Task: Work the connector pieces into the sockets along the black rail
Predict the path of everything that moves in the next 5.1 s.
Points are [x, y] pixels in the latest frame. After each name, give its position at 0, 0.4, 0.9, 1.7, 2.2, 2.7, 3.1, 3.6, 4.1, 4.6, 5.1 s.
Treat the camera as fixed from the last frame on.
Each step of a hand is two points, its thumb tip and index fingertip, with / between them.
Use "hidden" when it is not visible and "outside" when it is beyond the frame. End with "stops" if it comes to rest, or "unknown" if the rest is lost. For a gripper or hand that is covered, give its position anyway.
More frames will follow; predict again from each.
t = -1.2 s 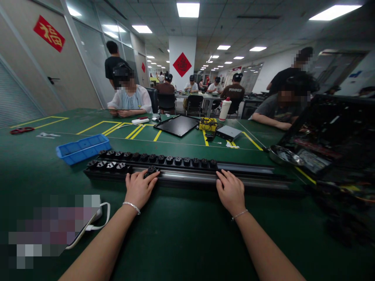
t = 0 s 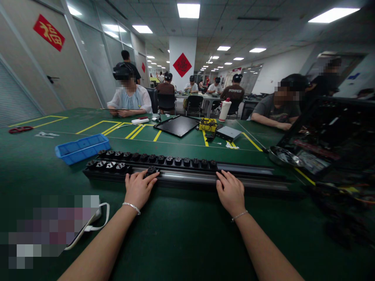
left hand: [154, 179]/[157, 173] [154, 179]/[157, 174] [154, 179]/[157, 173] [155, 179]/[159, 173] [156, 180]/[160, 173] [157, 182]/[161, 173] [157, 183]/[161, 174] [157, 184]/[161, 174] [157, 184]/[161, 173] [159, 186]/[162, 174] [161, 187]/[163, 173]

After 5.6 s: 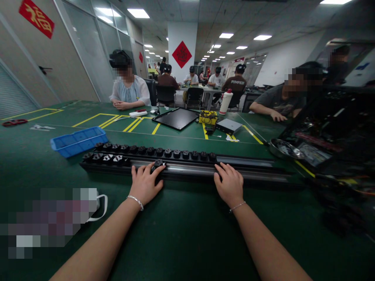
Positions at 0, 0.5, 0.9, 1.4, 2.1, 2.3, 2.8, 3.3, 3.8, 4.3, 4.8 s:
right hand: [217, 174]/[215, 166] [217, 174]/[216, 166] [217, 174]/[216, 166] [217, 174]/[216, 166] [217, 173]/[216, 166] [217, 173]/[216, 166] [216, 175]/[215, 166] [214, 179]/[213, 172] stops

